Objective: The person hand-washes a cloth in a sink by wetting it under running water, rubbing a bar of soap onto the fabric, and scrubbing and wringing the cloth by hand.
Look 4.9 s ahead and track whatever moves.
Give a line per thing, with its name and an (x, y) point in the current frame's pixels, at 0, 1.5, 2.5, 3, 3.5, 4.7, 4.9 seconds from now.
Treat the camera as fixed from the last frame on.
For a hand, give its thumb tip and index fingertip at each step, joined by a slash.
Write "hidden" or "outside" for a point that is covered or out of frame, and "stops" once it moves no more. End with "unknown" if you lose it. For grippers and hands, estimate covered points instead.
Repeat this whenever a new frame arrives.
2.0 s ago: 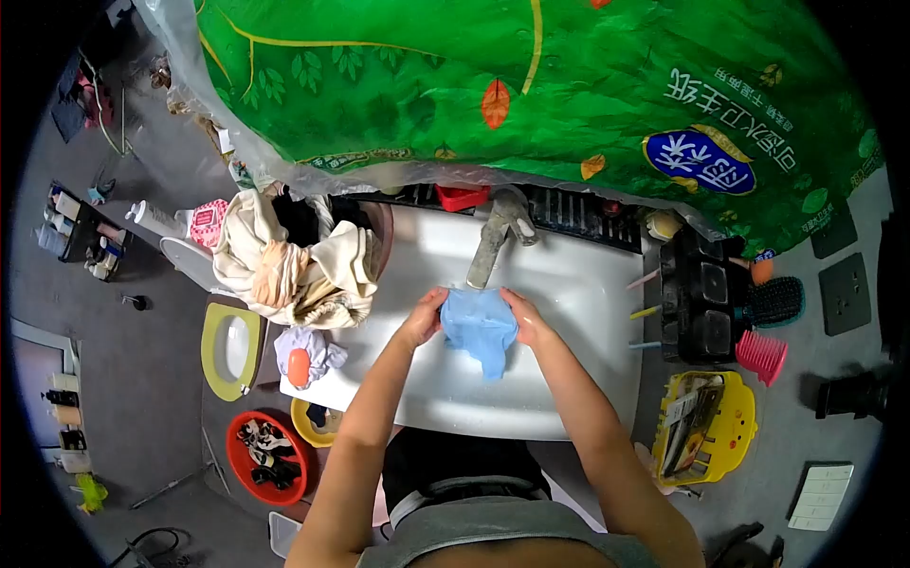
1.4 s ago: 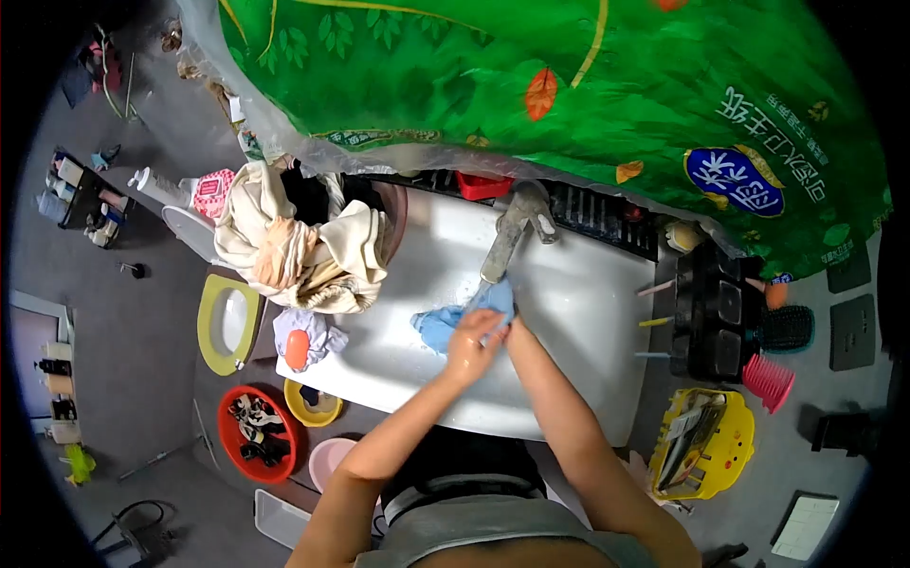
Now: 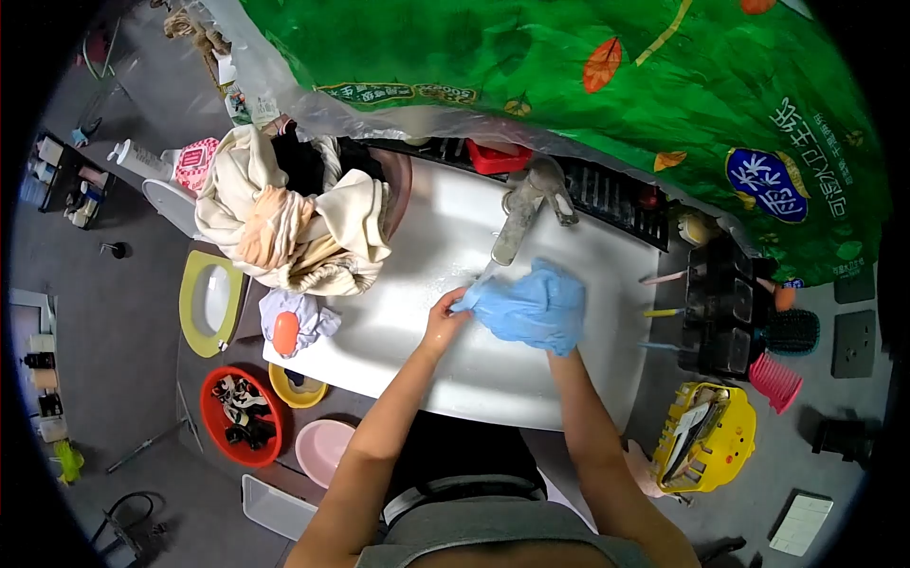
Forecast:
light blue cloth: (535, 308) (478, 303) (483, 298) (492, 295) (494, 302) (483, 316) (485, 300)
left hand: (468, 305)/(468, 293) (499, 291)/(490, 295) (462, 291)/(468, 296) (464, 280)/(475, 288) (471, 275)/(478, 289) (484, 285)/(485, 294) (477, 279)/(490, 282)
right hand: (527, 291)/(532, 286) (488, 282)/(473, 281) (508, 287)/(489, 282) (517, 291)/(498, 288) (515, 291)/(499, 292) (489, 285)/(482, 289) (501, 284)/(499, 287)

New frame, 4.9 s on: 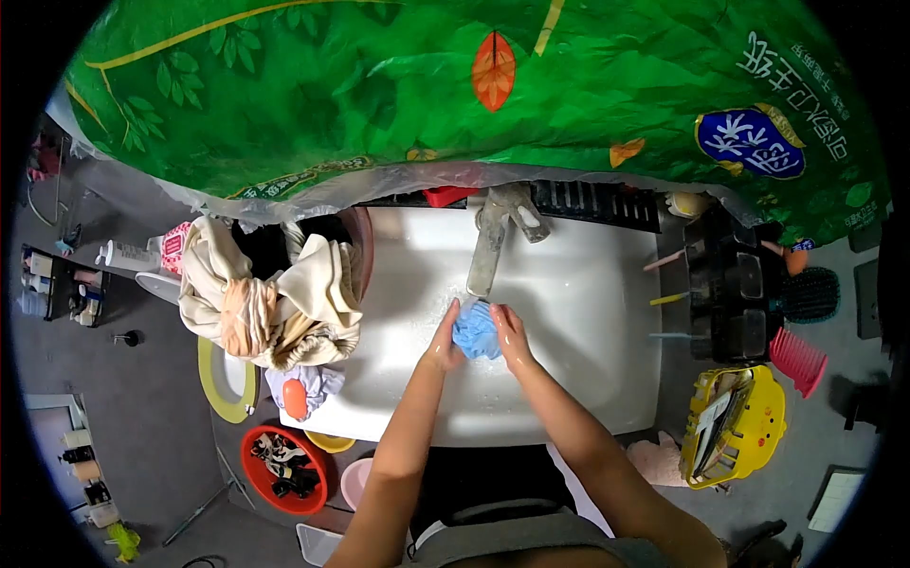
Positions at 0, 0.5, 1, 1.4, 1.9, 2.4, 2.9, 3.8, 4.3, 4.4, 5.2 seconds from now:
light blue cloth: (476, 329) (480, 339) (486, 337) (480, 329) (500, 327) (465, 320) (485, 327) (453, 316) (466, 327) (471, 335) (468, 328)
left hand: (464, 309)/(479, 309) (494, 322)/(487, 322) (474, 324)/(474, 324) (458, 298)/(463, 299) (460, 299)/(467, 292) (457, 319)/(459, 300) (463, 345)/(461, 335) (442, 318)/(453, 299) (422, 327)/(452, 327) (427, 312)/(470, 309) (466, 312)/(454, 309)
right hand: (489, 311)/(488, 313) (473, 311)/(459, 319) (515, 299)/(512, 307) (495, 328)/(498, 329) (529, 297)/(518, 301) (480, 315)/(488, 307) (462, 330)/(461, 322) (493, 310)/(458, 312) (500, 303)/(465, 304) (500, 306)/(469, 308) (468, 311)/(447, 320)

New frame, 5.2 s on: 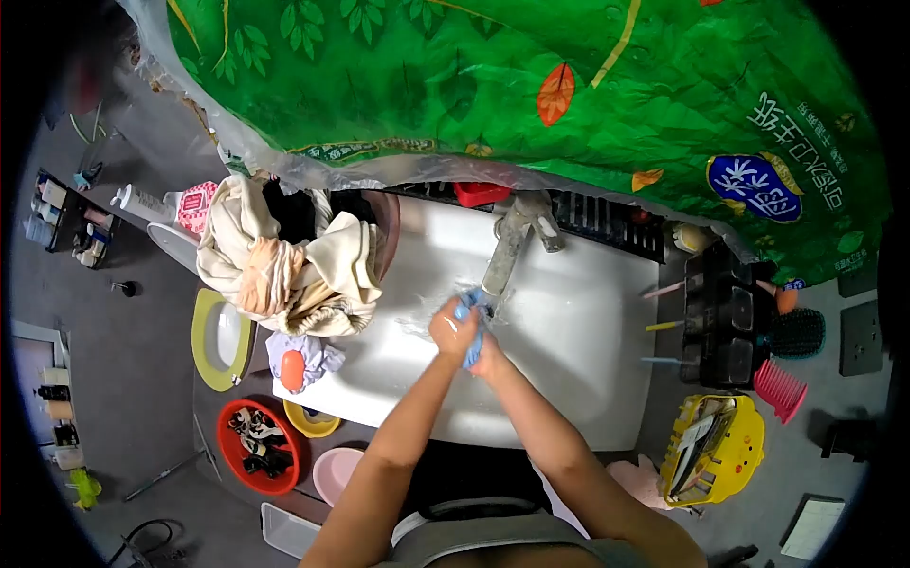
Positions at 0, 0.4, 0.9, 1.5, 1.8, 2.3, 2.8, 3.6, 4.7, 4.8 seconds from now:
light blue cloth: (473, 327) (478, 332) (480, 318) (481, 335) (492, 342) (478, 332) (495, 342) (470, 309) (486, 331) (482, 328)
left hand: (474, 311)/(463, 307) (465, 317)/(455, 299) (486, 317)/(469, 312) (462, 298)/(463, 299) (485, 321)/(486, 320) (452, 311)/(456, 307) (481, 307)/(494, 307) (468, 318)/(469, 299) (465, 301)/(482, 296) (456, 298)/(475, 296)
right hand: (476, 311)/(454, 317) (495, 315)/(480, 315) (495, 302)/(494, 299) (495, 323)/(484, 321) (505, 328)/(502, 315) (504, 323)/(497, 310) (501, 307)/(502, 297) (503, 310)/(487, 324) (502, 336)/(499, 328) (497, 342)/(509, 312)

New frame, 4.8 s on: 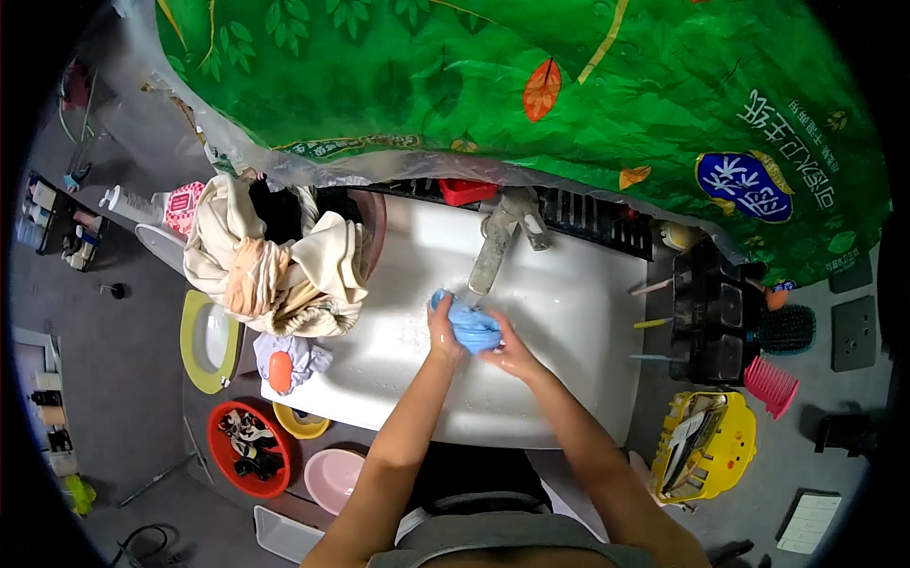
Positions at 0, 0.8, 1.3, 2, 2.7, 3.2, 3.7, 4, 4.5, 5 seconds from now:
left hand: (443, 297)/(462, 295) (469, 331)/(467, 312) (475, 323)/(480, 317) (451, 319)/(454, 325) (451, 312)/(450, 304) (443, 332)/(441, 330) (449, 307)/(453, 310) (411, 307)/(418, 307) (474, 352)/(478, 331) (449, 309)/(463, 319)
right hand: (484, 341)/(497, 311) (476, 318)/(475, 312) (473, 346)/(469, 349) (484, 315)/(481, 311) (502, 315)/(497, 315) (496, 316)/(461, 313) (495, 326)/(490, 323) (509, 325)/(510, 318) (479, 305)/(449, 316) (462, 337)/(456, 326)

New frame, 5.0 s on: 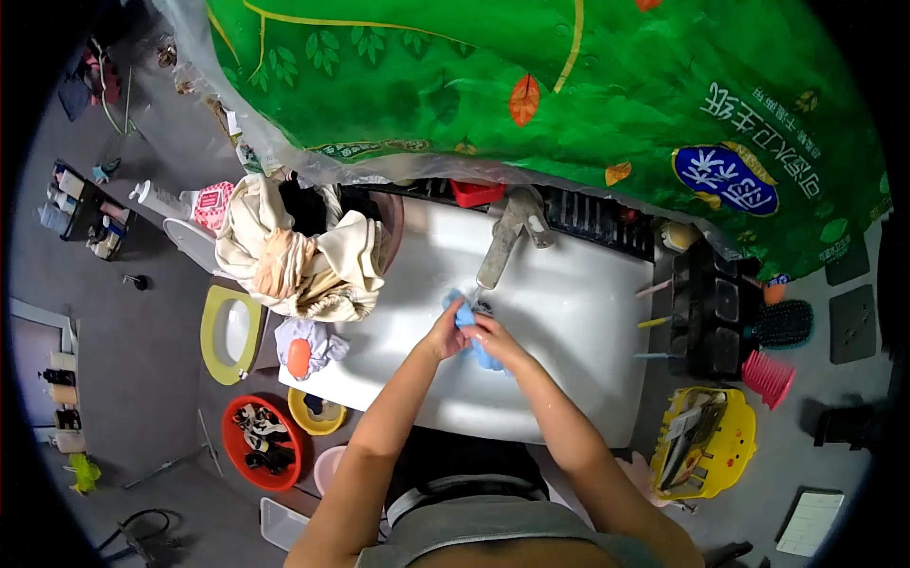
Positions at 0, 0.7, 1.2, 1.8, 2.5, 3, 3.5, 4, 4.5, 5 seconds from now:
light blue cloth: (471, 328) (473, 323) (475, 323) (478, 313) (465, 304) (478, 326) (470, 321) (472, 323) (493, 334) (483, 319)
left hand: (459, 305)/(473, 314) (476, 316)/(477, 311) (442, 309)/(457, 314) (504, 323)/(490, 316) (479, 315)/(468, 313) (465, 319)/(472, 316) (497, 337)/(492, 332) (446, 320)/(437, 303) (475, 295)/(478, 294) (475, 301)/(480, 295)
right hand: (470, 328)/(465, 319) (491, 310)/(479, 315) (492, 297)/(469, 301) (508, 311)/(476, 321) (490, 309)/(475, 320) (487, 310)/(476, 310) (488, 303)/(467, 309) (506, 305)/(499, 310) (509, 301)/(484, 308) (517, 305)/(527, 302)

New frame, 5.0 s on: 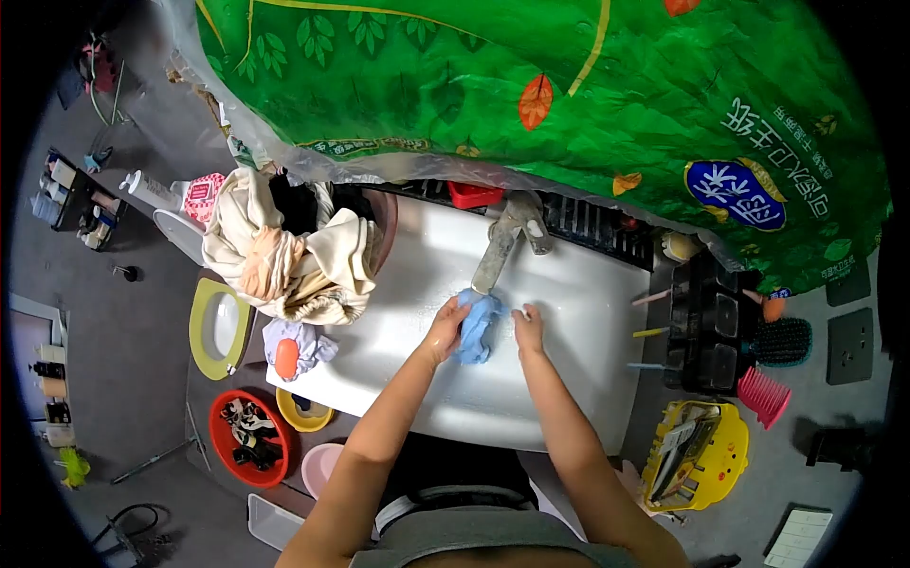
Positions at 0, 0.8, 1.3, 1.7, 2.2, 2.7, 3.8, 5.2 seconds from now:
light blue cloth: (476, 324) (451, 322) (474, 328) (474, 317) (472, 323) (465, 313) (486, 325) (479, 366)
left hand: (468, 306)/(474, 299) (429, 314)/(457, 310) (455, 296)/(468, 299) (463, 292)/(484, 296) (458, 294)/(476, 299) (460, 303)/(458, 292) (458, 286)/(482, 295) (468, 359)/(495, 376)
right hand: (512, 309)/(521, 306) (456, 323)/(461, 314) (477, 340)/(502, 314) (493, 323)/(504, 310) (551, 285)/(554, 257) (469, 345)/(494, 311) (505, 331)/(509, 296) (494, 314)/(447, 303)

